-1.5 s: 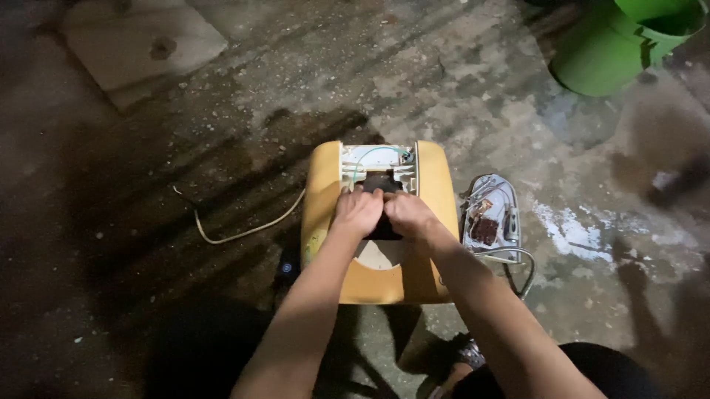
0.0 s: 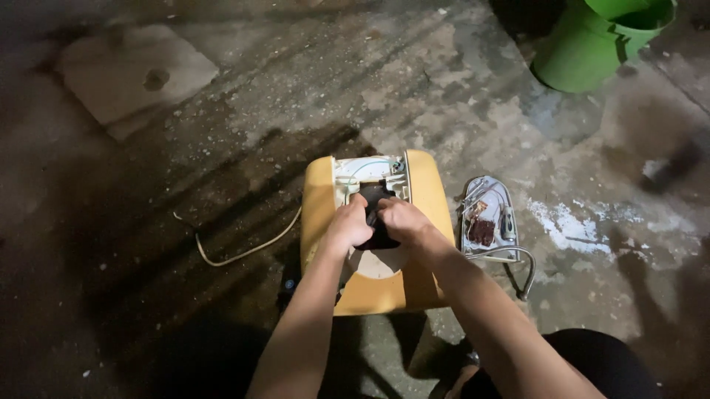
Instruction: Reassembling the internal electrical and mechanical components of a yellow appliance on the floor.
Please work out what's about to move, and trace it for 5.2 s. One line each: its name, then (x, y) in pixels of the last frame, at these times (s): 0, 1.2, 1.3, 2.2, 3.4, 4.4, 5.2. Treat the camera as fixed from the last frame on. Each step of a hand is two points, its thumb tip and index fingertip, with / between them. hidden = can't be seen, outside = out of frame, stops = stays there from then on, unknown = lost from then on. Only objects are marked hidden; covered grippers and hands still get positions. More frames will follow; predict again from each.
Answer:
black rubber gasket ring: (375, 219) (376, 235) (377, 236) (379, 233) (393, 186) (384, 234) (389, 248)
left hand: (370, 227)/(362, 207) (356, 223)/(367, 219) (356, 221)/(374, 216) (365, 216)/(364, 220) stops
right hand: (386, 221)/(387, 220) (386, 221)/(389, 222) (384, 224)/(387, 224) (384, 223)/(387, 223) (411, 189)/(408, 187) (390, 228)/(393, 224) (386, 218)/(386, 214)

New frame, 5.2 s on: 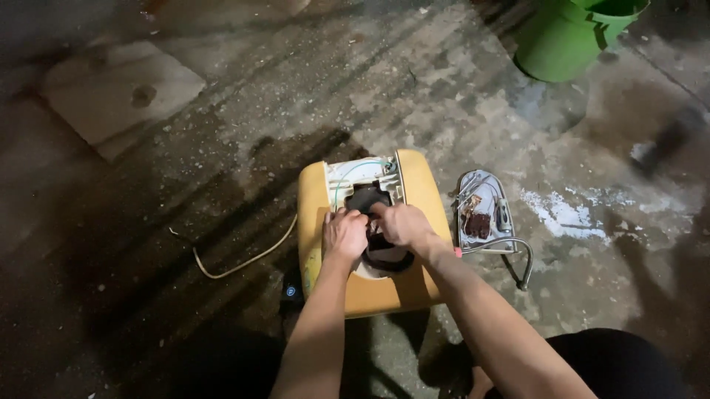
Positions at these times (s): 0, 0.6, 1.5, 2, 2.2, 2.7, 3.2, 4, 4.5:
black rubber gasket ring: (387, 253) (385, 258) (383, 258) (384, 260) (384, 259) (383, 255) (365, 236) (369, 228) (371, 228)
left hand: (364, 227)/(363, 230) (359, 228)/(365, 228) (317, 210)/(321, 204) (358, 220)/(354, 223) (352, 229)/(351, 227) (368, 252)/(367, 250) (345, 225)/(347, 218) (356, 206)/(362, 216) (357, 214)/(363, 226)

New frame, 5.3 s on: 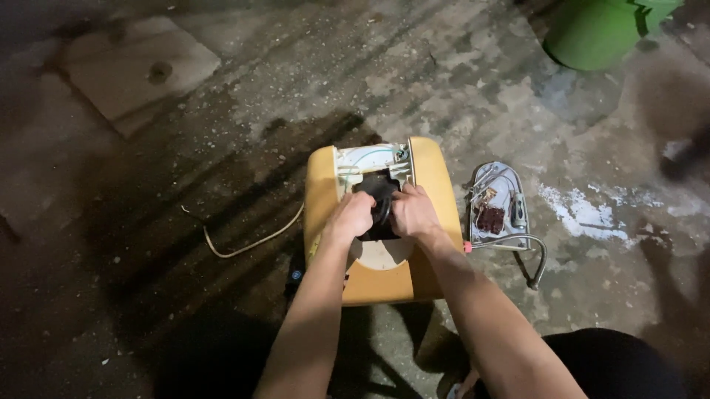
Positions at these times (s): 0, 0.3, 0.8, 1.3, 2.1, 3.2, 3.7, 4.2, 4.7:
left hand: (367, 213)/(375, 212) (372, 213)/(377, 213) (367, 211)/(364, 216) (363, 209)/(365, 215) (362, 211)/(362, 216) (370, 210)/(369, 214) (368, 214)/(370, 214) (324, 179)/(329, 179) (359, 220)/(368, 218)

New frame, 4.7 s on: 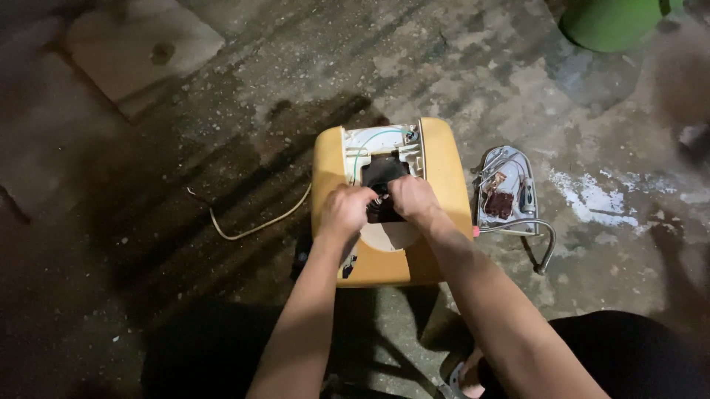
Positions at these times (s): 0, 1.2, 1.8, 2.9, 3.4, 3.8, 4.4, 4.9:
left hand: (366, 200)/(374, 198) (334, 169)/(337, 153) (371, 184)/(368, 182) (376, 196)/(371, 195) (371, 192)/(373, 196) (369, 187)/(370, 188) (373, 196)/(371, 193) (371, 193)/(369, 192)
right hand: (399, 193)/(398, 195) (392, 195)/(393, 196) (392, 197)/(393, 199) (392, 195)/(393, 198) (392, 196)/(394, 200) (395, 197)/(400, 200) (392, 214)/(395, 205) (387, 218)/(396, 207)

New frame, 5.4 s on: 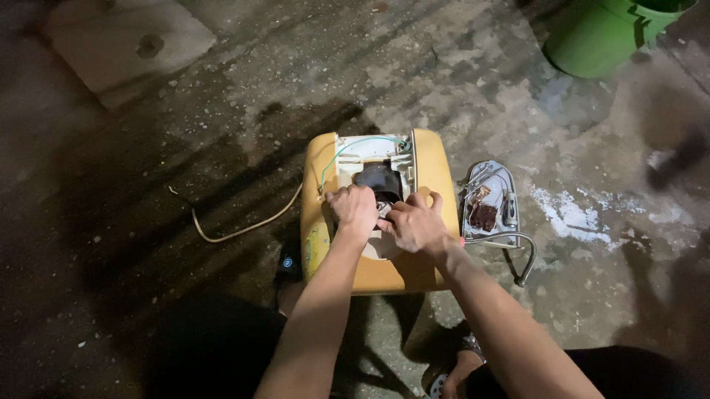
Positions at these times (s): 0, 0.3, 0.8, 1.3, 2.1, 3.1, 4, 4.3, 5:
left hand: (361, 198)/(362, 200) (363, 200)/(366, 203) (378, 204)/(367, 203) (376, 199)/(367, 205) (356, 187)/(355, 190) (376, 212)/(372, 201) (374, 206)/(366, 201) stops
right hand: (380, 223)/(392, 219) (383, 221)/(396, 220) (393, 212)/(394, 210) (391, 206)/(394, 208) (392, 205)/(394, 208) (389, 209)/(389, 205) (385, 199)/(389, 198) (477, 163)/(481, 163) (470, 229)/(495, 223)

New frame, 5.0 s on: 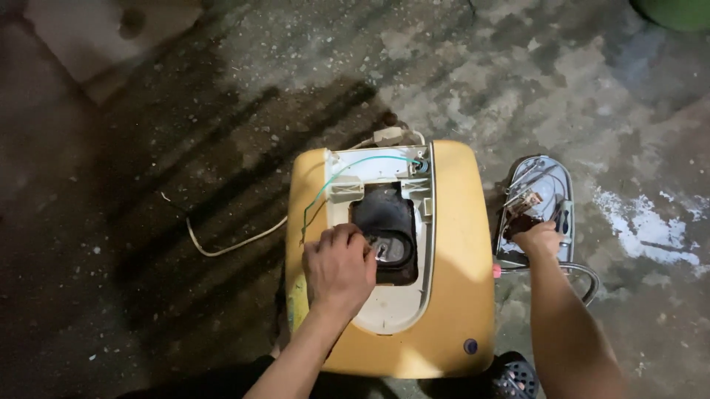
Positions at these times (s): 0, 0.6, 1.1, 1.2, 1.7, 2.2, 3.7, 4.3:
dark red thermostat with wires: (521, 226) (517, 222) (500, 225) (500, 224) (502, 215) (503, 225) (403, 284) (391, 286)
white plastic cover panel: (539, 206) (539, 206) (530, 207) (530, 208) (534, 208) (526, 246) stops
right hand: (511, 238)/(547, 230) (514, 226)/(525, 228) (507, 225)/(509, 230) (507, 229)/(508, 235) (500, 219)/(519, 220) (520, 222)/(531, 211) (455, 249)/(435, 226) (436, 265)/(459, 194)

